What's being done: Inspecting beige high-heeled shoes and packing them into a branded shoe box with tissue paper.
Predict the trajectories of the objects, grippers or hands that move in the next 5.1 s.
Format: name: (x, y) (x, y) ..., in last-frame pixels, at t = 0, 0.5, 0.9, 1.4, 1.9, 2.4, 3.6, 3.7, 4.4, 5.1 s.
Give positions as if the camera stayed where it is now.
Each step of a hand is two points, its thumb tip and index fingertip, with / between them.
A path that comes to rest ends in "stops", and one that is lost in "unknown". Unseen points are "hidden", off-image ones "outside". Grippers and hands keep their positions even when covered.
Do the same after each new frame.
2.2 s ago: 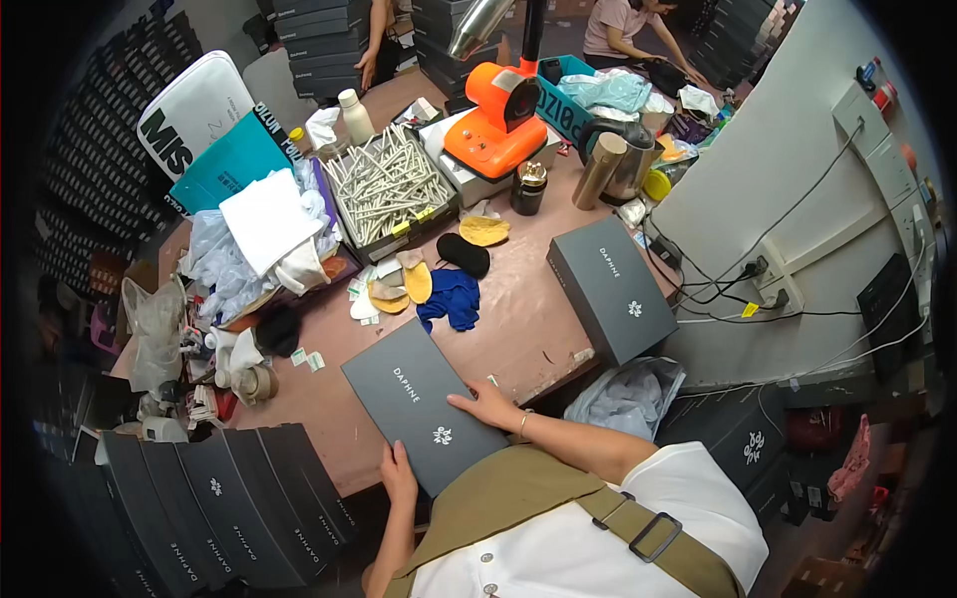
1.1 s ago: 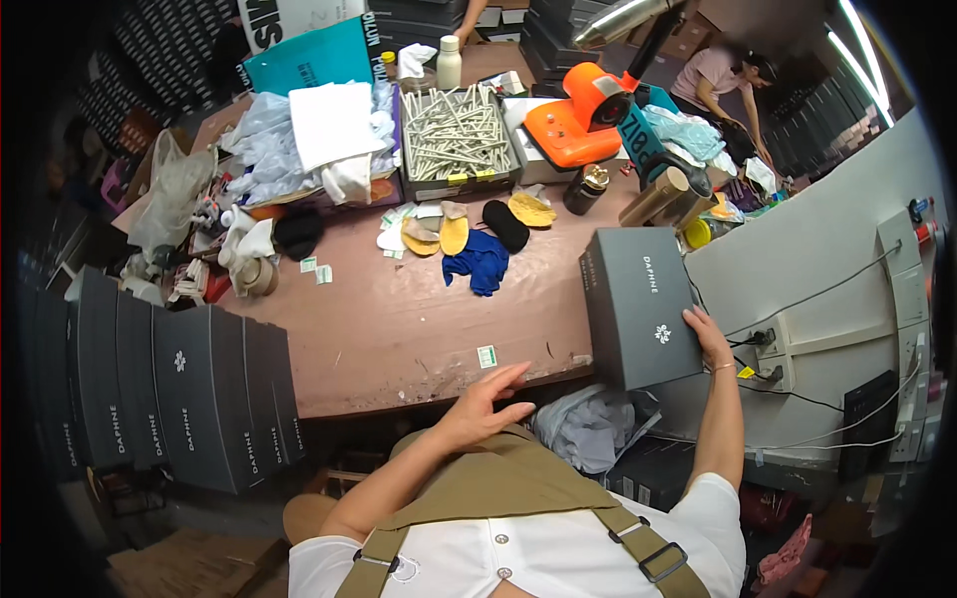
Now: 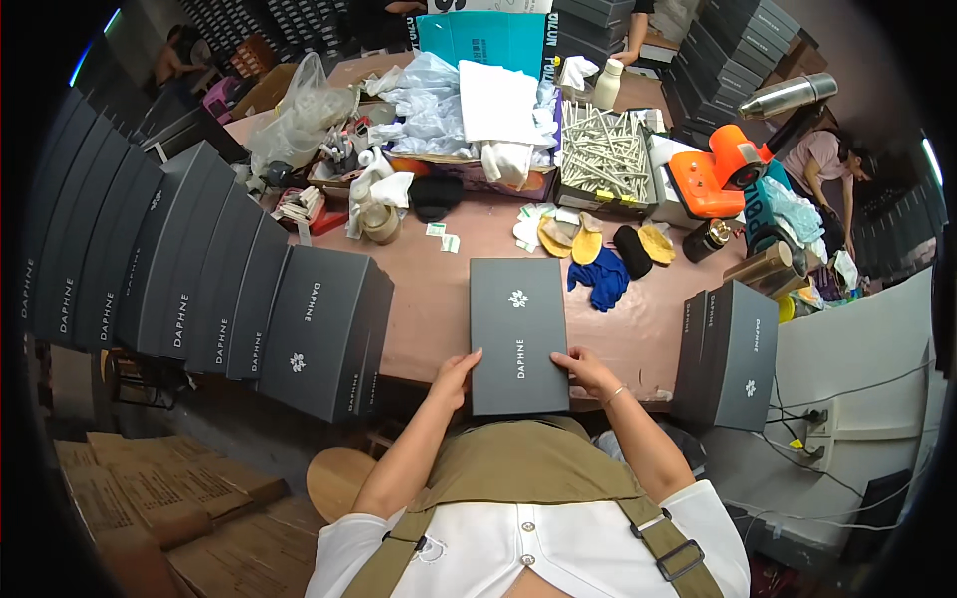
gray shoe box base: (519, 341) (533, 323) stops
gray DAPHNE shoe box lid: (519, 335) (414, 332) (425, 324) stops
ribbed white foam sheet: hidden (552, 285) (599, 311) (677, 259) (677, 259) (588, 285) (572, 256) stops
beige high-heeled shoe: hidden hidden hidden hidden hidden (515, 315) (524, 310) (525, 312) (515, 313) (559, 314)
beige high-heeled shoe: hidden hidden hidden (572, 284) (665, 279) (626, 299) stops
white shoe dust bag: hidden hidden (531, 314) (531, 314) (537, 310) (513, 309) (521, 320) (522, 322) (507, 306) (387, 264)
white shoe dust bag: hidden hidden (551, 293) (550, 290) (649, 286) (626, 303) stops
left hand: (475, 349)/(477, 353) (400, 290)/(393, 278) (515, 354)/(515, 334) (523, 393)/(529, 355) (475, 360)/(476, 353) (462, 357)/(465, 362) (499, 316)/(479, 286) (499, 313)/(476, 279) (454, 280)/(471, 282) (271, 235)/(298, 225)
right hand: (553, 354)/(554, 355) (503, 380)/(507, 328) (600, 384)/(595, 387) (540, 306)/(536, 279) (614, 334)/(621, 305) (454, 358)/(450, 341) (526, 352)/(540, 321) (529, 350)/(542, 319) (493, 332)/(488, 313) (594, 333)/(592, 311)

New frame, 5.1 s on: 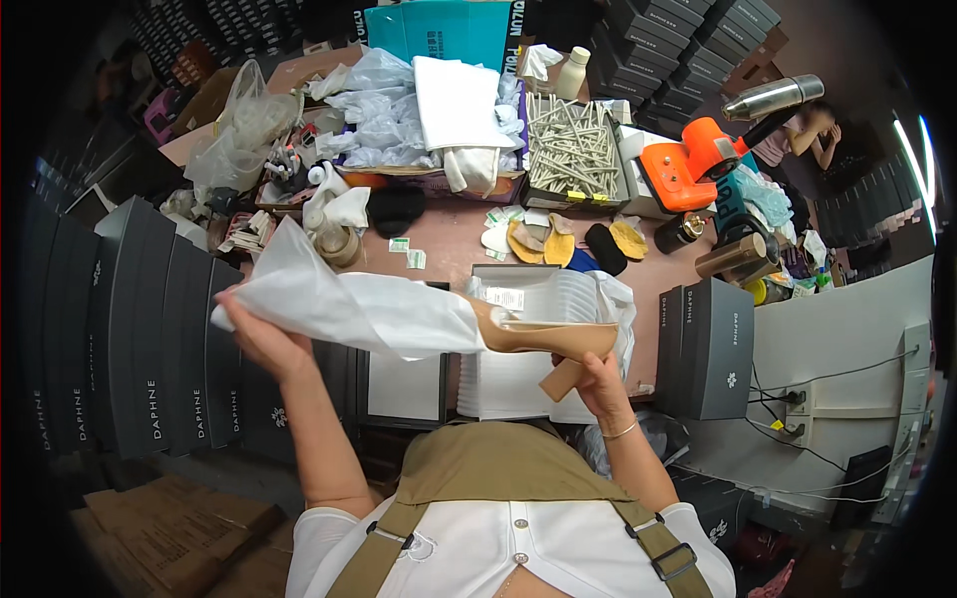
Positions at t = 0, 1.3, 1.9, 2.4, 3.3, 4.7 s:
beige high-heeled shoe: (615, 309) (646, 328) (462, 314) (534, 365) (462, 306) (468, 374)
white shoe dust bag: (351, 303) (404, 282) stops
white shoe dust bag: (616, 314) (647, 332) (456, 336) (382, 353) (400, 335) (400, 335)
white shoe support stick: hidden hidden hidden (552, 357) (476, 348) hidden
left hand: (221, 296)/(248, 276) (497, 342)/(486, 312) (425, 344)/(430, 326) (326, 364)/(317, 344) (469, 331)/(435, 305) (426, 350)/(459, 344)
right hand: (582, 355)/(573, 325) (655, 341)/(657, 335) (570, 361)/(569, 325) (597, 357)/(580, 348) (479, 358)/(489, 351) (460, 363)/(460, 350)

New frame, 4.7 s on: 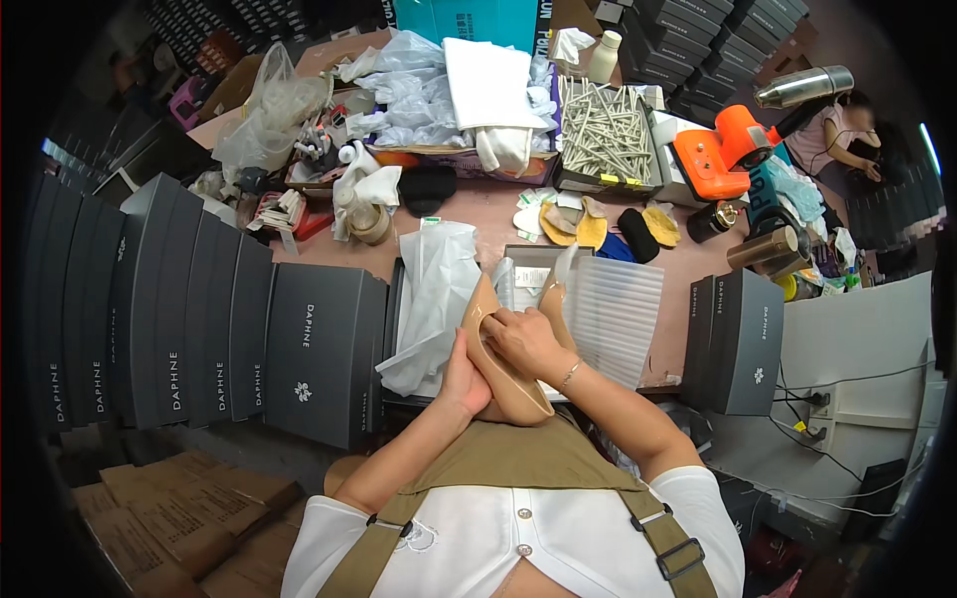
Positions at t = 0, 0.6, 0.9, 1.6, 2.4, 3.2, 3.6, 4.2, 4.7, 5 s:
beige high-heeled shoe: (499, 353) (500, 354) (495, 352) (480, 321) (526, 375) (487, 369) (473, 370) (459, 357) (481, 363) (501, 363)
white paper toe insert: hidden (487, 322) (483, 326) (528, 284) (528, 284) (528, 284) (528, 284) (526, 282) (514, 335) (497, 350)
left hand: (457, 327)/(491, 323) (455, 329)/(484, 322) (450, 328)/(480, 323) (451, 324)/(472, 301) (487, 382)/(481, 358) (463, 259)/(479, 279) (446, 272)/(460, 294) (408, 325)/(462, 324) (420, 333)/(463, 327) (454, 329)/(495, 325)
right hand: (491, 342)/(492, 329) (490, 334)/(498, 332) (501, 336)/(501, 323) (495, 273)/(480, 268) (541, 385)/(472, 319) (472, 355)/(470, 331) (455, 322)/(458, 297) (529, 302)/(527, 294) (517, 325)/(519, 316) (523, 382)/(502, 351)

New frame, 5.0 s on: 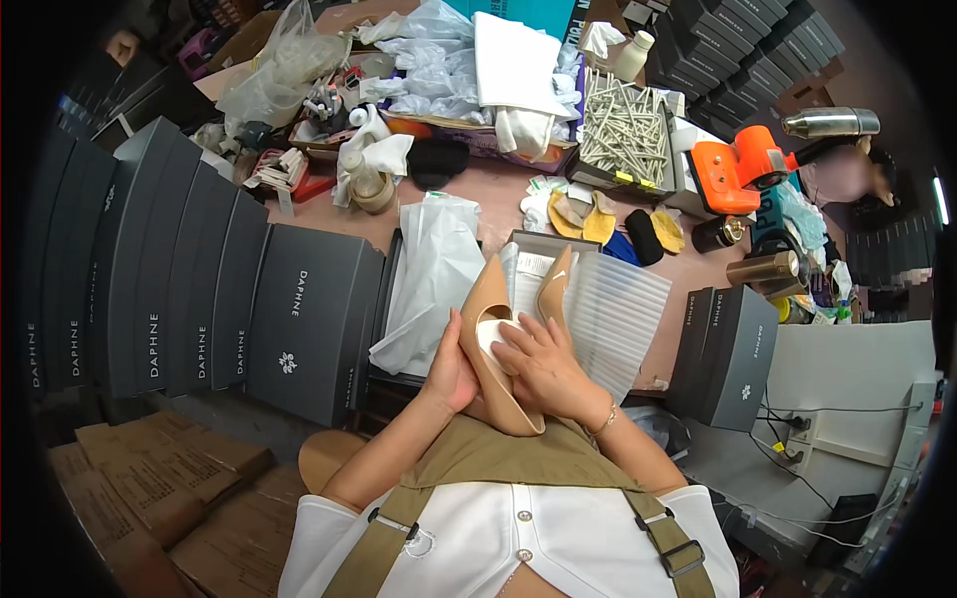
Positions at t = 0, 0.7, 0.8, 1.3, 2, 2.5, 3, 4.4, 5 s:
beige high-heeled shoe: (496, 351) (499, 344) (503, 343) (503, 336) (495, 345) (497, 341) (501, 340) (473, 332) (489, 331)
white paper toe insert: (496, 338) (492, 317) (490, 312) (495, 319) (490, 322) (496, 318) hidden (464, 307) (485, 299)
crumpled white tissue wad: hidden hidden hidden hidden hidden hidden (485, 321) (464, 316) (483, 308)
left hand: (453, 311)/(494, 311) (468, 314)/(490, 311) (468, 309)/(492, 308) (460, 307)/(495, 308) (483, 334)/(495, 333) (482, 309)/(503, 312) (475, 302)/(503, 305) (454, 320)/(472, 317) (485, 315)/(487, 302)
right hand: (518, 373)/(501, 339) (496, 345)/(496, 335) (498, 329)/(499, 319) (498, 350)/(501, 338) (571, 265)/(571, 259) (571, 261)/(568, 257) (501, 334)/(494, 305) (533, 224)/(545, 212) (496, 301)/(499, 259)

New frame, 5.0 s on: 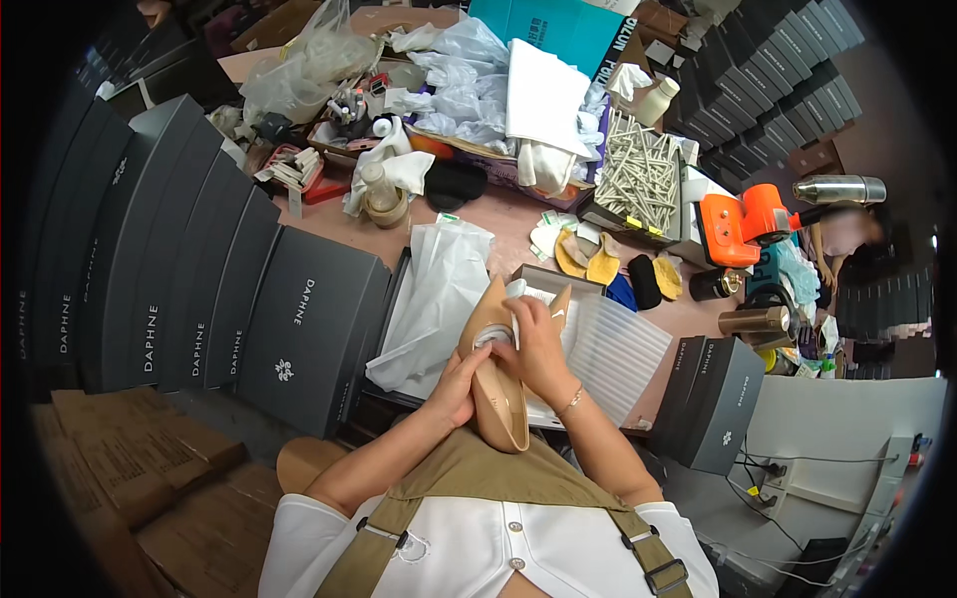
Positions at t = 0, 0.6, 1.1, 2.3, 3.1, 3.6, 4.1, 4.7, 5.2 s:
beige high-heeled shoe: (558, 315) (552, 348) (553, 396) (494, 371) (619, 456) (537, 412) (496, 406) (496, 386) (517, 381)
beige high-heeled shoe: (496, 368) (439, 291) stops
white paper toe insert: (493, 335) (441, 274) stops
white paper toe insert: hidden hidden hidden (620, 335) (620, 335) (620, 335) (620, 335) (606, 320) (556, 389)
crumpled white tissue wad: (490, 344) (439, 281) stops
left hand: (488, 348)/(490, 334) (486, 334)/(481, 306) (508, 339)/(536, 350) (450, 323)/(480, 328) (530, 440)/(534, 399) (498, 285)/(512, 310) (469, 292)/(481, 301) (442, 324)/(490, 345) (477, 326)/(519, 336)
right hand: (501, 335)/(510, 296) (548, 365)/(564, 340) (534, 360)/(547, 355) (515, 356)/(524, 318) (558, 493)/(527, 383) (508, 394)/(500, 361) (471, 344)/(477, 322) (570, 330)/(568, 316) (554, 365)/(546, 361)

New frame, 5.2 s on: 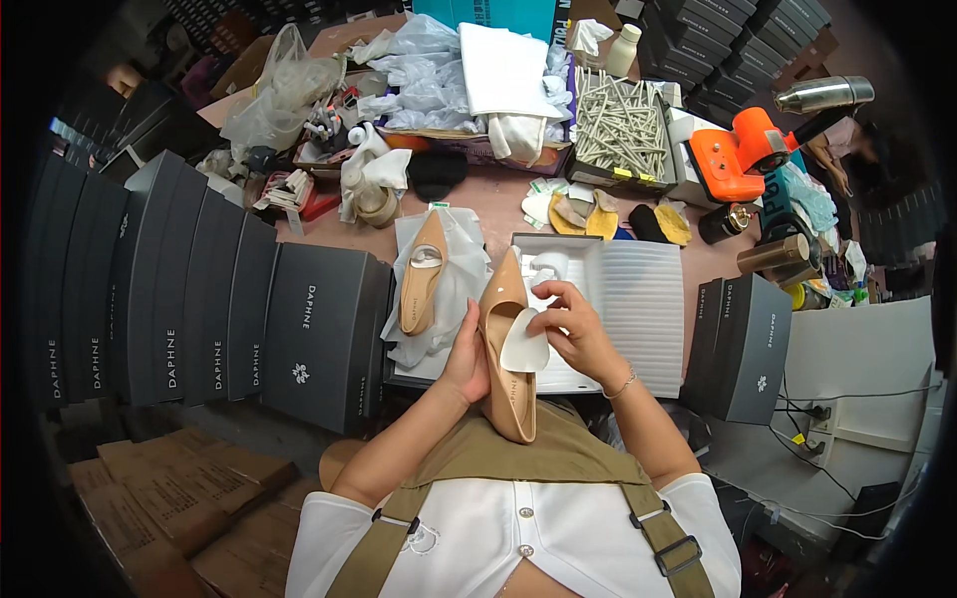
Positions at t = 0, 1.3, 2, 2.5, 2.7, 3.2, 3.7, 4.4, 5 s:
beige high-heeled shoe: (507, 347) (501, 351) (499, 348) (487, 346) (480, 350) (488, 354) (510, 346) (535, 345) (558, 362)
white paper toe insert: (523, 342) (494, 330) (486, 321) (481, 315) (475, 316) (482, 322) hidden hidden hidden
crumpled white tissue wad: (546, 274) (546, 274) (546, 274) (546, 274) (544, 267) (534, 264) (502, 320) (528, 315) (553, 337)
left hand: (468, 300)/(515, 305) (459, 308)/(499, 307) (460, 304)/(495, 305) (469, 317)/(493, 321) (465, 322)/(484, 322) (472, 321)/(495, 326) (480, 308)/(510, 307) (519, 316)/(532, 305) (534, 329)/(533, 321)
right hand: (548, 327)/(538, 323) (511, 347)/(515, 343) (490, 322)/(494, 315) (546, 280)/(541, 264) (554, 265)/(552, 249) (548, 275)/(534, 251) (513, 334)/(515, 300) (542, 331)/(536, 307) (557, 351)/(552, 336)

